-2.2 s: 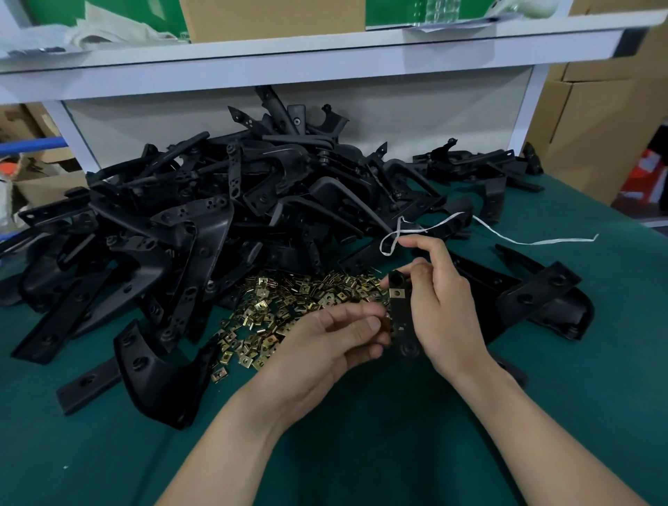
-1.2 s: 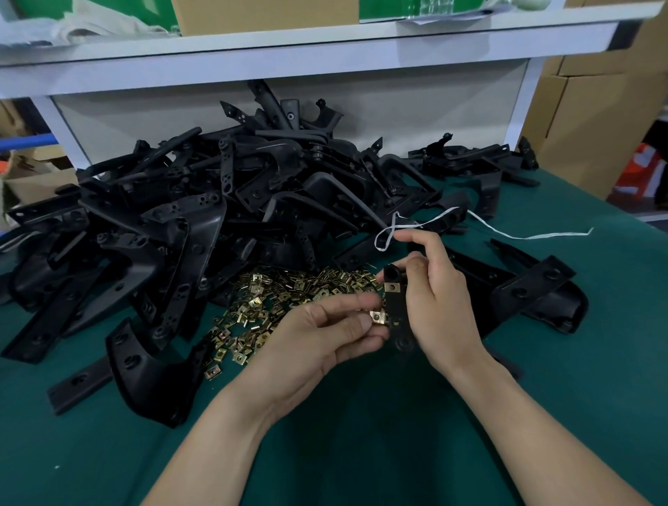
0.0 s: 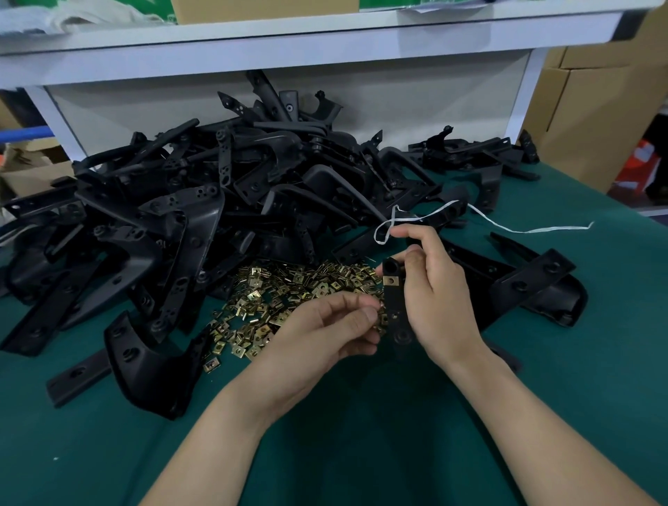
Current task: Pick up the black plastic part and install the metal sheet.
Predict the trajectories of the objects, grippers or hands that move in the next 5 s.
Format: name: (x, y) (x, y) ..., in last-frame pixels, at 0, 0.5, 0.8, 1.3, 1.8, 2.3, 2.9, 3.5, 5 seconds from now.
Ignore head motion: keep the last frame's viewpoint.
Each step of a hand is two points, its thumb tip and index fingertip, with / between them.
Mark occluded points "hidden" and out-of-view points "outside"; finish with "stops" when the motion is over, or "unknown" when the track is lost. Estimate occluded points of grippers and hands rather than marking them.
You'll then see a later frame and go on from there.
black plastic bracket: (397, 305) (397, 306) (399, 305) (396, 308) (396, 308) (394, 312) (393, 314) (393, 315) (388, 318)
brass metal clip: hidden (382, 317) (383, 316) (383, 319) (382, 320) (384, 323) (386, 327) (387, 328) (390, 333)
left hand: (377, 315)/(385, 307) (378, 323)/(388, 311) (372, 316)/(390, 309) (380, 318)/(392, 323) (375, 322)/(391, 318) (378, 325)/(393, 332) (380, 331)/(390, 335) (378, 327)/(393, 340) (383, 333)/(385, 341)

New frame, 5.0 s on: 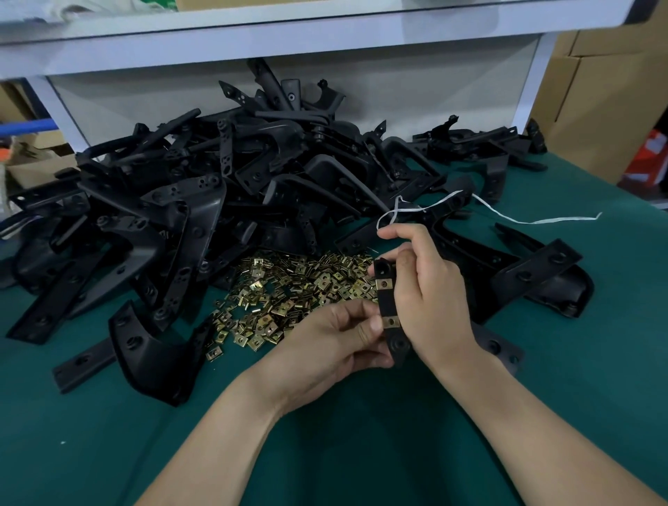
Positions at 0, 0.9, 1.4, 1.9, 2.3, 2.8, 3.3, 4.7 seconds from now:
black plastic bracket: (389, 308) (375, 317) (375, 316) (373, 313) (372, 314) (375, 311) (376, 310) outside
brass metal clip: (391, 322) (375, 332) (376, 330) (376, 330) (376, 329) (378, 327) (379, 327) hidden
left hand: (385, 322)/(386, 331) (364, 294)/(382, 307) (365, 294)/(383, 301) (360, 294)/(388, 299) (360, 292)/(387, 300) (360, 287)/(389, 293) (365, 290)/(389, 293) (597, 287)/outside
right hand: (407, 248)/(385, 231) (386, 262)/(364, 241) (385, 261)/(366, 241) (385, 260)/(365, 240) (384, 261)/(364, 241) (389, 258)/(369, 238) (389, 259)/(367, 238) outside

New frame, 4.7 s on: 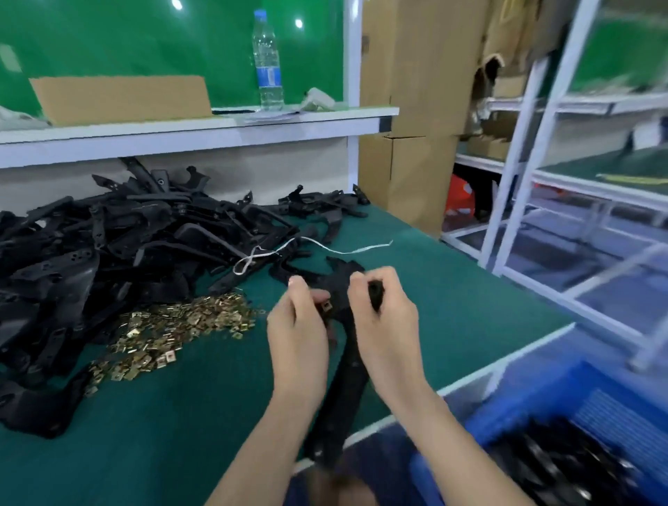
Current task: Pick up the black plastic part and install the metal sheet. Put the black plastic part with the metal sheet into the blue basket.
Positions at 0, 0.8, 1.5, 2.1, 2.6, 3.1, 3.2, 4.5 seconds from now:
black plastic bracket: (68, 276) (68, 276) (68, 276) (89, 294) (150, 279) (209, 299) (208, 299) (179, 280)
left hand: (292, 275)/(331, 298) (549, 370)/(559, 384) (156, 337)/(151, 327) (124, 311)/(122, 309) (222, 350)/(233, 361) (151, 320)/(162, 296) (167, 317)/(174, 288) (171, 314)/(176, 285)
right hand: (354, 273)/(355, 293) (582, 375)/(567, 363) (195, 318)/(193, 302) (215, 299)/(210, 286) (203, 281)/(202, 282) (226, 276)/(222, 265) (227, 275)/(223, 266) (217, 254)/(195, 264)

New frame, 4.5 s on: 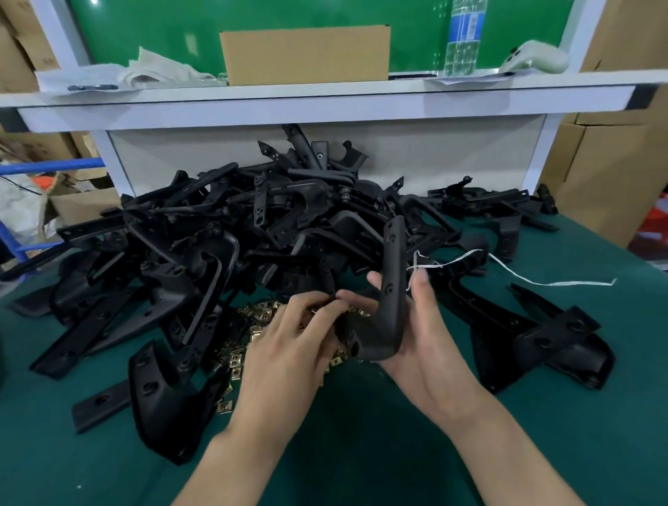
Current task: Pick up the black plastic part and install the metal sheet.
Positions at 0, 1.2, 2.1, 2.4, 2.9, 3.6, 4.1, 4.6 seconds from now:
black plastic bracket: (384, 318) (403, 311) (400, 316) (385, 311) (387, 350) stops
left hand: (330, 333)/(344, 299) (327, 341)/(325, 330) (362, 333)/(375, 338) (353, 330)/(359, 347) (371, 343)/(379, 341) (355, 331)/(368, 321) (355, 331)/(369, 316) (363, 337)/(372, 316)
right hand: (412, 272)/(367, 273) (390, 304)/(381, 282) (392, 303)/(387, 287) (447, 285)/(464, 249) (405, 300)/(393, 332) (402, 302)/(382, 321) (403, 302)/(383, 321) (400, 304)/(392, 331)

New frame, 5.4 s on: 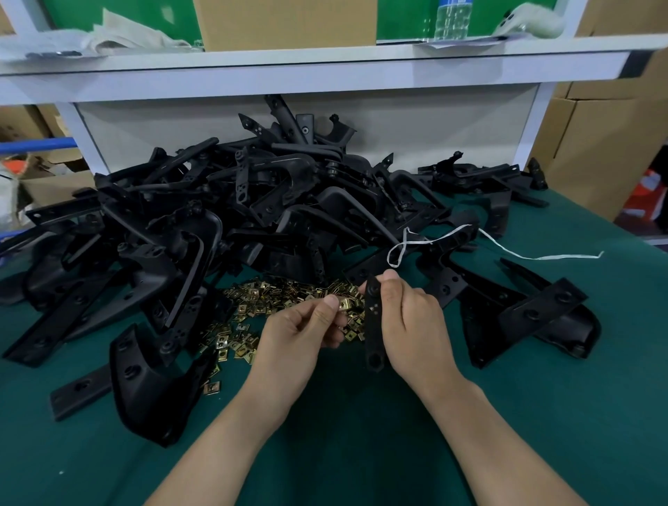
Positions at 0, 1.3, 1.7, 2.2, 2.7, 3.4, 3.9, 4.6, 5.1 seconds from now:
black plastic bracket: (375, 326) (374, 333) (374, 334) (371, 339) (370, 341) stops
brass metal clip: (343, 304) (357, 317) (358, 317) (354, 323) (352, 319) (355, 320) (358, 321) stops
left hand: (334, 296)/(350, 315) (351, 315)/(361, 309) (355, 314)/(363, 305) (357, 324)/(361, 330) (357, 323)/(359, 336) (357, 324)/(361, 336) (352, 314)/(361, 330) (350, 323)/(360, 333) (352, 323)/(364, 338)
right hand: (395, 275)/(370, 296) (385, 278)/(381, 321) (386, 278)/(368, 307) (377, 281)/(358, 309) (376, 282)/(348, 300) (371, 282)/(345, 303) (380, 276)/(358, 309) (382, 278)/(351, 295) (379, 280)/(348, 295)

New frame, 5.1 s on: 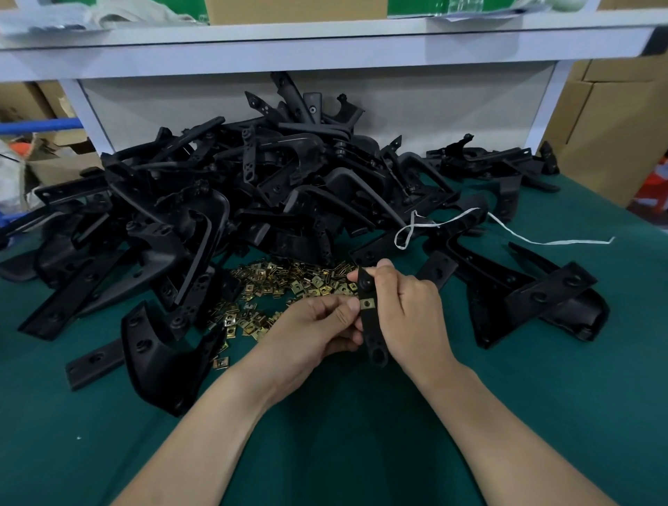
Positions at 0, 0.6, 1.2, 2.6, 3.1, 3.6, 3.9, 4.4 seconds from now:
black plastic bracket: (372, 320) (379, 308) (378, 308) (387, 297) (377, 332) (372, 339) stops
brass metal clip: (367, 304) (378, 291) (375, 292) (386, 281) hidden hidden hidden hidden
brass metal clip: hidden hidden hidden (359, 295) (337, 276) (341, 274) stops
left hand: (359, 302)/(371, 317) (349, 316)/(326, 281) (340, 309)/(338, 300) (354, 295)/(362, 286) (322, 271)/(335, 266) (332, 273)/(337, 261) (337, 277)/(338, 270) (342, 282)/(339, 279)
right hand: (387, 259)/(355, 275) (402, 250)/(377, 287) (397, 252)/(376, 287) (410, 244)/(370, 267) (349, 270)/(336, 269) (346, 278)/(343, 276) (347, 276)/(345, 277) (347, 282)/(350, 286)

